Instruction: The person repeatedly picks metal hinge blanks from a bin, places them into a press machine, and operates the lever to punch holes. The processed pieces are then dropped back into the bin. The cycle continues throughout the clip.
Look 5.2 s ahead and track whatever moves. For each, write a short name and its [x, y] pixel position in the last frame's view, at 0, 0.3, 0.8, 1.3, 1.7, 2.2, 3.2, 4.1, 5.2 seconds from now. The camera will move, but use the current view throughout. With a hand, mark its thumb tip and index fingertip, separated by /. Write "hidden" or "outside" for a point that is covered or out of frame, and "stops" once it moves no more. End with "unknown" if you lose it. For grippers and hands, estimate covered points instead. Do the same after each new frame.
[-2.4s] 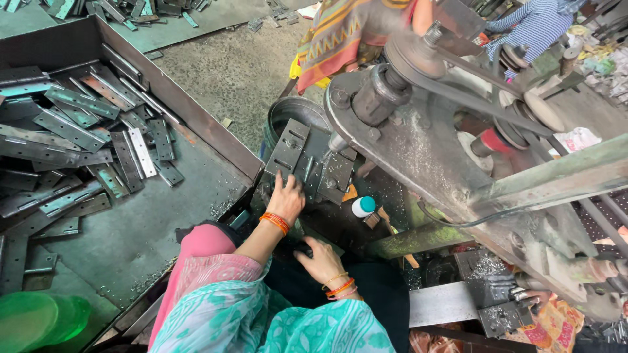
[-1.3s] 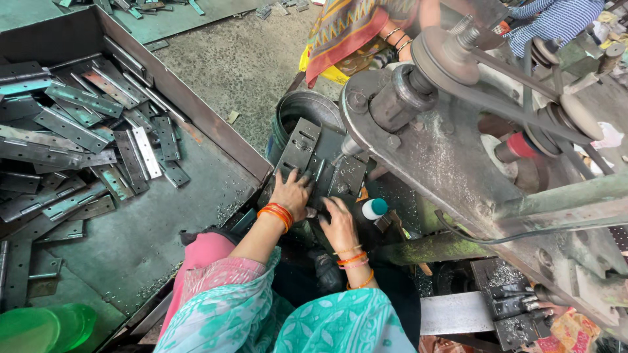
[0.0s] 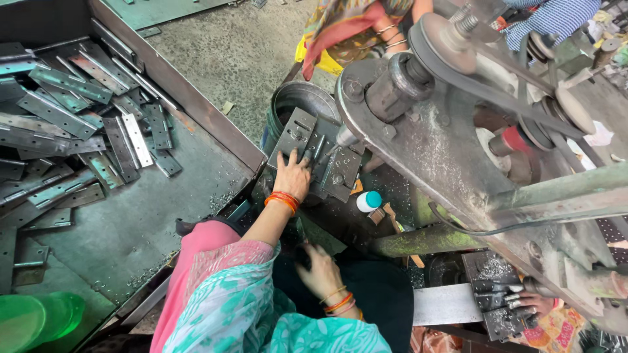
steel hinge: [318, 152] [321, 151] [322, 146] [327, 143] [325, 137] [269, 133] hidden hidden hidden
steel hinge: [129, 144] [129, 144] [129, 144] [129, 144] [129, 144] [129, 144] [163, 158] [318, 146] [318, 149]
left hand: [305, 176]/[304, 170] [309, 176]/[307, 171] [312, 171]/[310, 168] [316, 173]/[313, 165] [314, 167]/[312, 158] [276, 150]/[273, 130] [176, 177]/[156, 159] [294, 189]/[298, 179] [309, 179]/[307, 174]
right hand: [298, 265]/[303, 243] [297, 272]/[301, 251] [303, 260]/[306, 240] [297, 266]/[301, 245] [288, 281]/[292, 256] [303, 257]/[306, 239] [298, 254]/[300, 241] [296, 258]/[303, 235] [293, 274]/[297, 255]

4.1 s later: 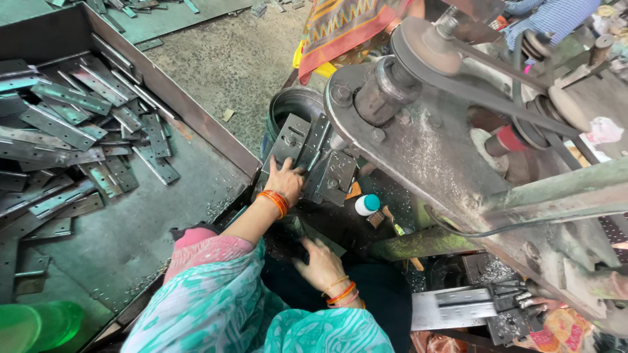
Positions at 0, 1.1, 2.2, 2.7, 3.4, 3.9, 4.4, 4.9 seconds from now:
steel hinge: [316, 149] [316, 152] [323, 148] [322, 148] [324, 140] [319, 151] [311, 174] [323, 191]
metal lever with black handle: [299, 240] [297, 250] [297, 256] [302, 244] [297, 258] [301, 244] [298, 245] [315, 257]
left hand: [293, 192]/[298, 182] [309, 181]/[306, 177] [314, 174]/[312, 171] [314, 173]/[311, 167] [319, 163]/[317, 158] [311, 175]/[308, 170] [301, 204]/[299, 194] [304, 181]/[310, 170]
right hand: [295, 260]/[302, 237] [293, 276]/[297, 257] [293, 282]/[296, 260] [302, 262]/[308, 244] [287, 287]/[294, 263] [300, 267]/[303, 249] [296, 261]/[302, 243] [343, 206]/[349, 195]

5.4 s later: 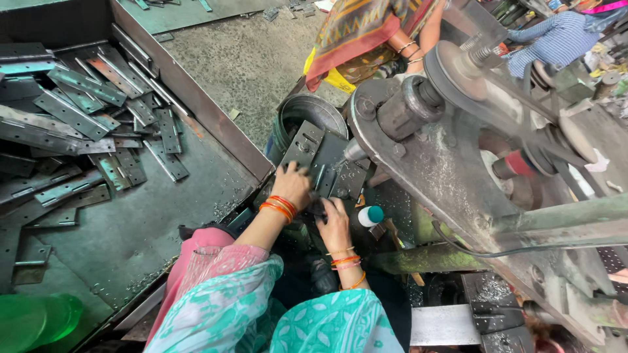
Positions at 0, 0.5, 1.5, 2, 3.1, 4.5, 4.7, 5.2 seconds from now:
steel hinge: [321, 179] [325, 169] [330, 157] [336, 150] [307, 146] hidden hidden hidden
metal lever with black handle: [317, 264] [305, 251] [306, 251] [303, 254] [311, 240] [306, 234] [306, 233] [304, 240]
left hand: [309, 196]/[306, 180] [306, 192]/[313, 181] [316, 182]/[313, 178] [322, 180]/[320, 175] [303, 178]/[303, 163] [197, 194]/[188, 175] [188, 182]/[168, 164] outside
right hand: [319, 218]/[321, 200] [297, 283]/[303, 256] [300, 274]/[307, 252] [289, 284]/[297, 262] [312, 254]/[316, 239] [308, 249]/[312, 235] [307, 250]/[311, 237] [303, 252]/[308, 239]

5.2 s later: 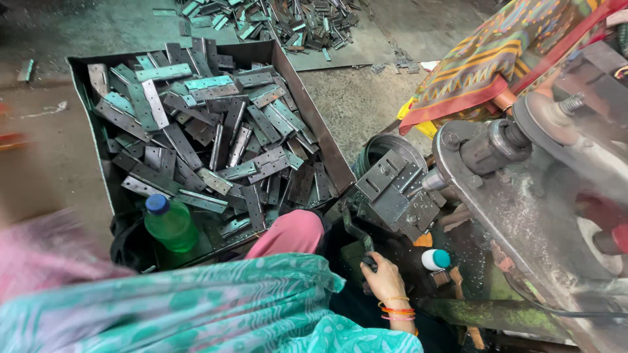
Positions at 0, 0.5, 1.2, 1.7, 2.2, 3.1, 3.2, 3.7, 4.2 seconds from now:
steel hinge: hidden hidden hidden hidden hidden [415, 184] [402, 189] [406, 183] [412, 177]
metal lever with black handle: [367, 248] [366, 245] [370, 244] [370, 243] [370, 246] [367, 247] [367, 249] [367, 249] [360, 261]
green plastic bottle with blue cap: [170, 224] [170, 224] [170, 224] [146, 181] [181, 202] stops
left hand: [116, 96]/[84, 81] [216, 123]/[205, 101] [219, 169]/[215, 153] [234, 208]/[234, 184] [226, 196]/[232, 186] [386, 212]/[400, 208] [369, 217]/[380, 212] [366, 211]/[389, 205] [377, 213]/[388, 199]
right hand: [361, 262]/[367, 252] [361, 261]/[367, 251] [363, 259]/[368, 250] [364, 260]/[370, 250] [364, 262]/[370, 253] [359, 265]/[368, 253] [358, 265]/[367, 253] [358, 268]/[366, 254] [346, 284]/[354, 267]

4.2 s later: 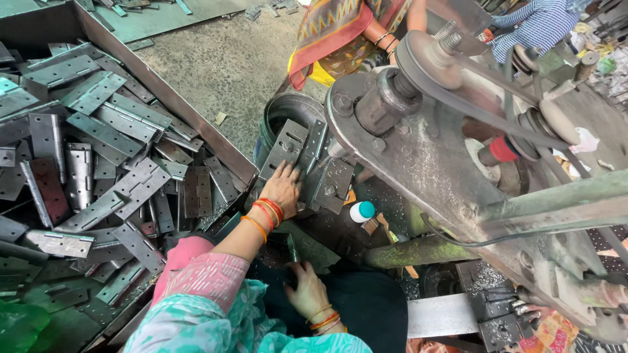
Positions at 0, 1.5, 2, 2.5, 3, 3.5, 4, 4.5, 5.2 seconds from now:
steel hinge: [315, 150] [317, 156] [316, 154] [317, 149] [317, 147] [313, 155] [306, 178] [326, 200] [310, 179]
metal lever with black handle: [293, 256] [296, 252] [291, 260] [294, 260] [291, 263] [293, 251] [293, 250] [312, 263] [312, 263]
left hand: [293, 201]/[299, 181] [306, 186]/[303, 182] [305, 190]/[304, 183] [308, 177]/[305, 164] [307, 175]/[306, 165] [302, 183]/[298, 177] [294, 208]/[293, 199] [305, 189]/[312, 180] [299, 209]/[298, 190]
right hand: [287, 286]/[290, 265] [292, 279]/[297, 256] [282, 292]/[286, 271] [285, 284]/[292, 265] [283, 292]/[286, 270] [291, 276]/[293, 257] [289, 269]/[294, 250] [339, 214]/[344, 205] [308, 231]/[310, 210]

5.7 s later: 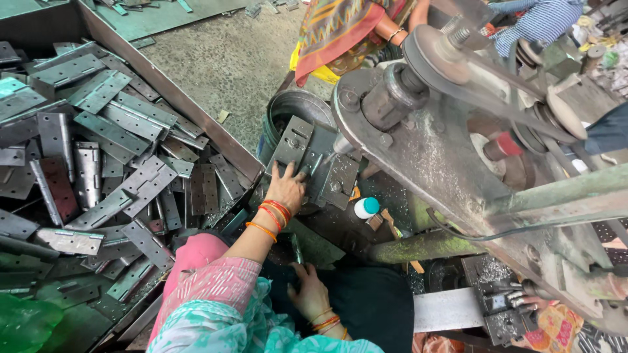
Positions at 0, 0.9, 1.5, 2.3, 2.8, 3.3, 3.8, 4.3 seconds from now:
steel hinge: [315, 169] [315, 154] [318, 151] [250, 154] hidden hidden hidden hidden
steel hinge: [148, 184] [148, 184] [148, 184] [148, 184] [153, 182] [190, 167] [313, 156] [313, 149]
left hand: [298, 195]/[299, 185] [306, 181]/[303, 177] [310, 185]/[305, 179] [255, 169]/[253, 154] [136, 191]/[136, 171] [179, 177]/[170, 153] [295, 221]/[304, 189] [295, 196]/[309, 180]
right hand: [288, 288]/[293, 263] [297, 272]/[302, 252] [298, 267]/[304, 250] [298, 267]/[301, 250] [295, 269]/[299, 252] [293, 268]/[296, 252] [293, 267]/[298, 248] [288, 283]/[290, 263]

